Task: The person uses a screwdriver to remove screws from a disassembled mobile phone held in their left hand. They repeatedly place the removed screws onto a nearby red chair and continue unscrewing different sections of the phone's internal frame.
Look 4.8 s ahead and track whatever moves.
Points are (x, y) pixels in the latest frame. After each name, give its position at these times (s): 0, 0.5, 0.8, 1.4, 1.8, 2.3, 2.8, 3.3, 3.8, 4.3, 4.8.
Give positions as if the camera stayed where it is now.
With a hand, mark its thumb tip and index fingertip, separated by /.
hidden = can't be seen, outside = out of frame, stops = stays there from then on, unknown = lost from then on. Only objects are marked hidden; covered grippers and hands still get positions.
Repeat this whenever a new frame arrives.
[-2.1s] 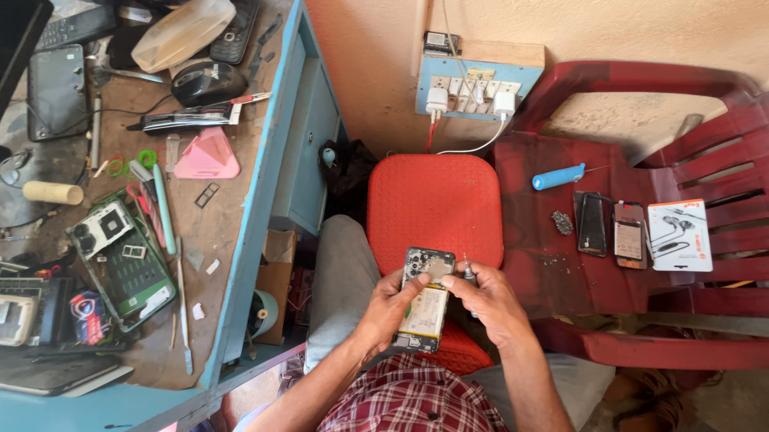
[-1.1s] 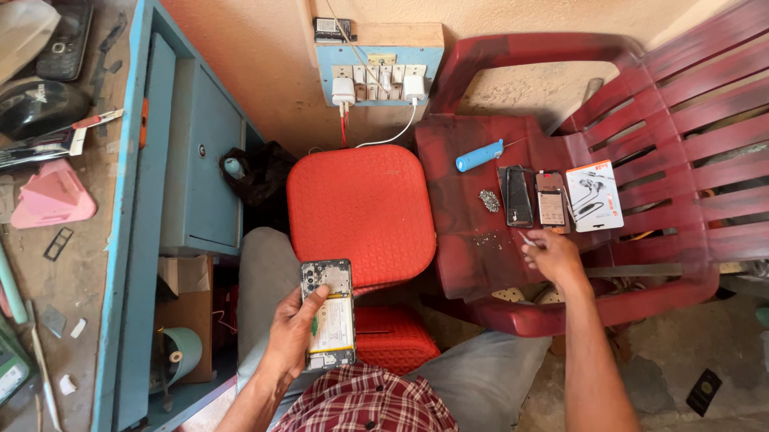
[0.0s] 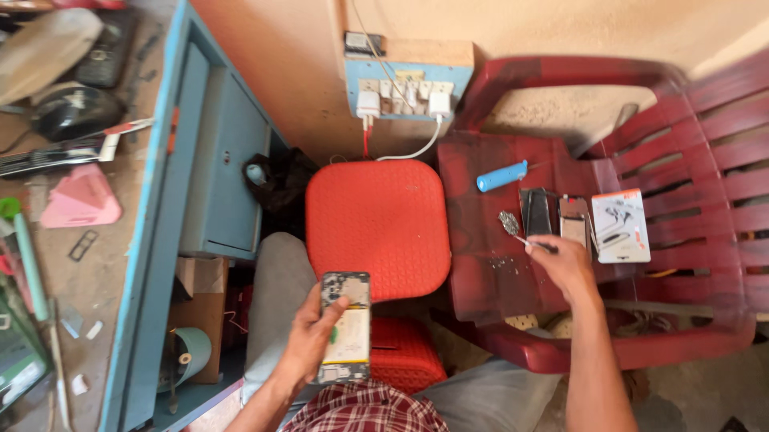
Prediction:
opened smartphone with exposed battery: (345, 328) (390, 339) (373, 347) (366, 350) (367, 349) (360, 349) (360, 349) (356, 327) (358, 314) stops
small grey precision screwdriver: (537, 245) (443, 329) (420, 335) (414, 340) (411, 345) (393, 333) (383, 332) (382, 332) (383, 327) stops
left hand: (344, 299)/(343, 285) (398, 312)/(409, 304) (378, 315)/(389, 315) (368, 317)/(380, 318) (370, 322)/(380, 321) (366, 333)/(377, 320) (365, 340)/(373, 321) (362, 339)/(369, 318) (359, 334)/(368, 312) (356, 335)/(366, 312) (358, 335)/(374, 312)
right hand: (528, 247)/(531, 237) (432, 334)/(433, 317) (407, 343)/(407, 321) (404, 341)/(409, 324) (400, 346)/(405, 328) (385, 333)/(392, 316) (372, 332)/(379, 313) (372, 330)/(386, 315) (373, 330)/(385, 308) (376, 323)/(381, 309) (385, 320)/(385, 315)

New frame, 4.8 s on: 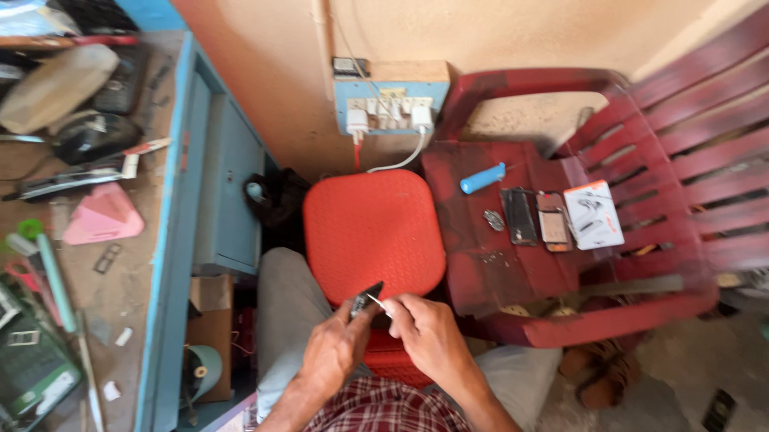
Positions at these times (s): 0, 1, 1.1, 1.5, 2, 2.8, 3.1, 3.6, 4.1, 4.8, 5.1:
opened smartphone with exposed battery: (363, 306) (342, 337) (339, 337) (343, 337) (340, 339) (352, 326) (370, 335) (367, 347) stops
small grey precision screwdriver: (388, 311) (494, 271) (524, 268) (506, 247) (497, 246) (527, 218) (422, 308) (397, 336) (413, 333) stops
left hand: (363, 326)/(375, 302) (348, 317)/(355, 305) (343, 316)/(351, 305) (346, 316)/(353, 307) (343, 317)/(348, 308) (353, 303)/(360, 296) (374, 311)/(384, 306) (368, 318)/(378, 317) (362, 315)/(374, 318) (366, 323)/(373, 322) (368, 324)/(375, 321)
right hand: (387, 306)/(386, 303) (492, 282)/(493, 273) (521, 272)/(520, 264) (503, 250)/(504, 245) (491, 251)/(493, 244) (513, 216)/(512, 219) (403, 305)/(407, 298) (377, 326)/(375, 313) (405, 334)/(408, 307) (401, 337)/(404, 320) (401, 337)/(405, 320)

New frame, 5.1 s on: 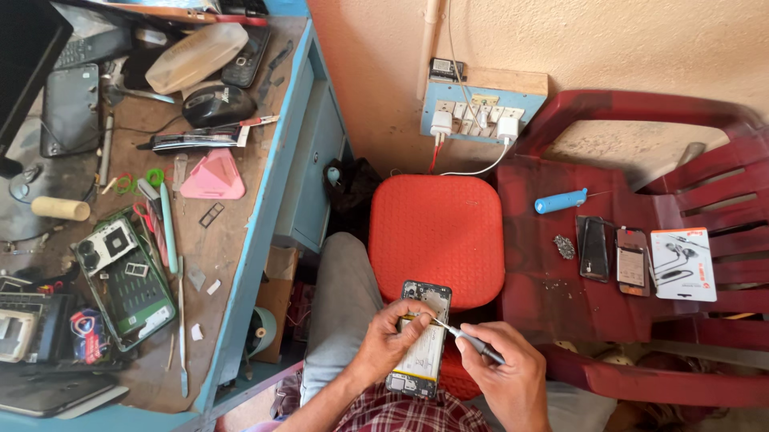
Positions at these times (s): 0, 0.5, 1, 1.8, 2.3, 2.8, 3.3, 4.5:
opened smartphone with exposed battery: (419, 340) (417, 336) (414, 334) (417, 312) stops
small grey precision screwdriver: (471, 341) (469, 339) (480, 325) (466, 319) (463, 316) (453, 309) (451, 310) (469, 320)
left hand: (425, 319)/(431, 318) (426, 319)/(432, 314) (420, 322)/(430, 311) (421, 328)/(432, 311) (414, 330)/(429, 309) (411, 329)/(431, 306) (410, 330)/(426, 309) (416, 327)/(429, 309)
right hand: (460, 339)/(466, 323) (458, 338)/(464, 322) (470, 320)/(478, 305) (456, 317)/(469, 306) (454, 311)/(462, 300) (451, 311)/(458, 296) (454, 306)/(454, 298) (461, 317)/(466, 310)

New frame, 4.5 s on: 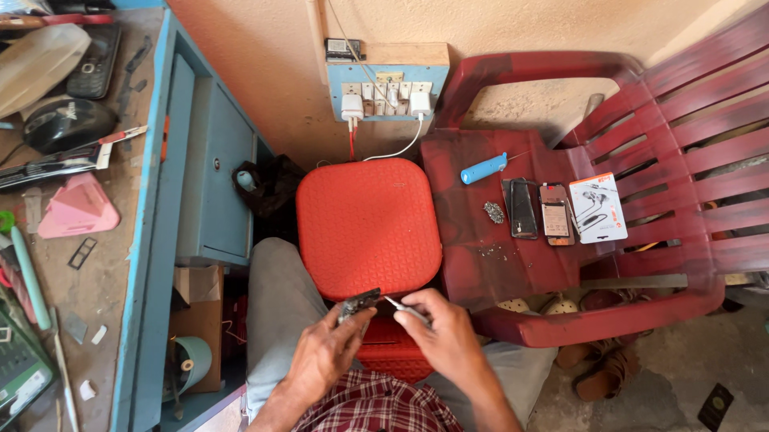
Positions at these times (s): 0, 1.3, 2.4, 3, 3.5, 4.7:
opened smartphone with exposed battery: (357, 312) (350, 323) (378, 341) (379, 338) (373, 338) (364, 311)
small grey precision screwdriver: (410, 313) (527, 243) (428, 322) (424, 327) (420, 316) (400, 310)
left hand: (359, 332)/(370, 310) (350, 301)/(357, 291) (380, 311)/(392, 306) (384, 313)/(395, 309) (384, 319)/(388, 304) (369, 323)/(381, 299)
right hand: (401, 313)/(406, 304) (522, 253)/(522, 242) (422, 328)/(424, 314) (413, 330)/(418, 315) (409, 315)/(416, 299) (395, 307)/(402, 297)

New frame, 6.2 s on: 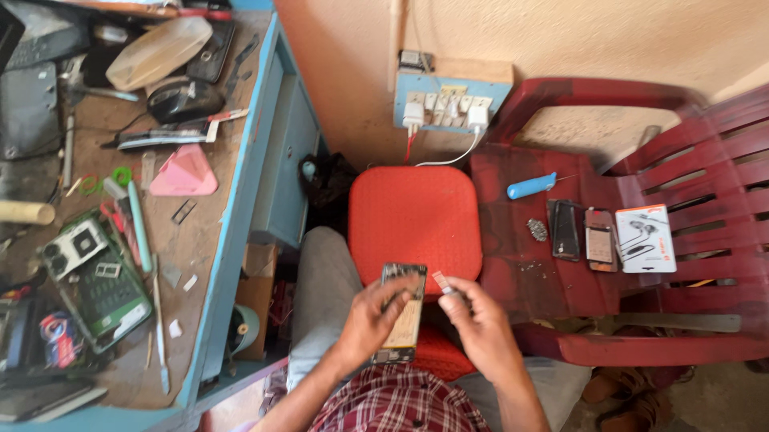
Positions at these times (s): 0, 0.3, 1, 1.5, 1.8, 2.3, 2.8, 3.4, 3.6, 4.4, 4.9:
opened smartphone with exposed battery: (400, 313) (410, 300) (410, 297) (406, 280) (405, 279) (406, 279) (405, 278) (400, 286) (386, 294) (375, 303) (376, 303)
small grey precision screwdriver: (452, 293) (447, 313) (449, 312) (448, 314) (447, 313) (448, 316) (448, 319) (467, 305) (543, 296) (573, 256) (565, 258)
left hand: (410, 299)/(418, 277) (399, 273)/(389, 234) (398, 300)/(400, 264) (395, 285)/(393, 249) (395, 283)/(393, 248) (394, 282)/(394, 248) (393, 284)/(390, 247) (393, 289)/(387, 254) (379, 298)/(375, 265) (373, 298)/(374, 279) (373, 297)/(374, 278)
right hand: (445, 299)/(445, 282) (431, 318)/(432, 311) (440, 312)/(434, 309) (436, 319)/(432, 314) (435, 318)/(432, 312) (438, 319)/(433, 312) (438, 317)/(432, 310) (466, 314)/(454, 314) (538, 298)/(526, 298) (562, 257)/(560, 258) (559, 263)/(557, 263)

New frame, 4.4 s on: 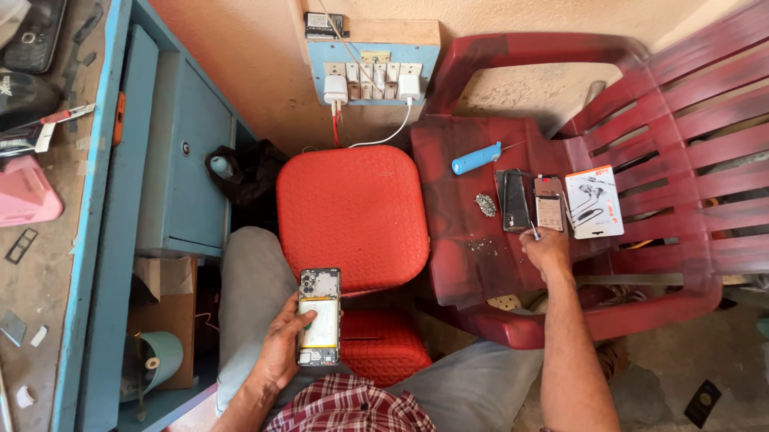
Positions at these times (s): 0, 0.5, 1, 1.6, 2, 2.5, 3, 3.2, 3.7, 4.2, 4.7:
opened smartphone with exposed battery: (320, 317) (321, 316) (320, 319) (327, 314) (379, 327) (374, 331) (369, 329) (367, 327) (367, 320) (363, 322) (352, 320)
small grey precision screwdriver: (535, 233) (527, 235) (511, 237) (521, 221) (399, 335) (399, 356) (416, 355) (403, 352) stops
left hand: (315, 313)/(318, 288) (316, 311)/(319, 287) (316, 314)/(316, 289) (322, 311)/(307, 276) (375, 316)/(385, 319) (370, 326)/(378, 326) (362, 323)/(372, 323) (361, 323)/(371, 323) (362, 322)/(369, 321) (362, 324)/(369, 323) (347, 321)/(347, 291)
right hand: (524, 235)/(522, 236) (521, 241)/(519, 241) (503, 247)/(509, 249) (513, 220)/(515, 230) (382, 325)/(385, 318) (379, 342)/(378, 328) (401, 356)/(407, 333) (391, 352)/(398, 330) (392, 352)/(397, 330) (392, 352)/(395, 328) (400, 349)/(404, 332)

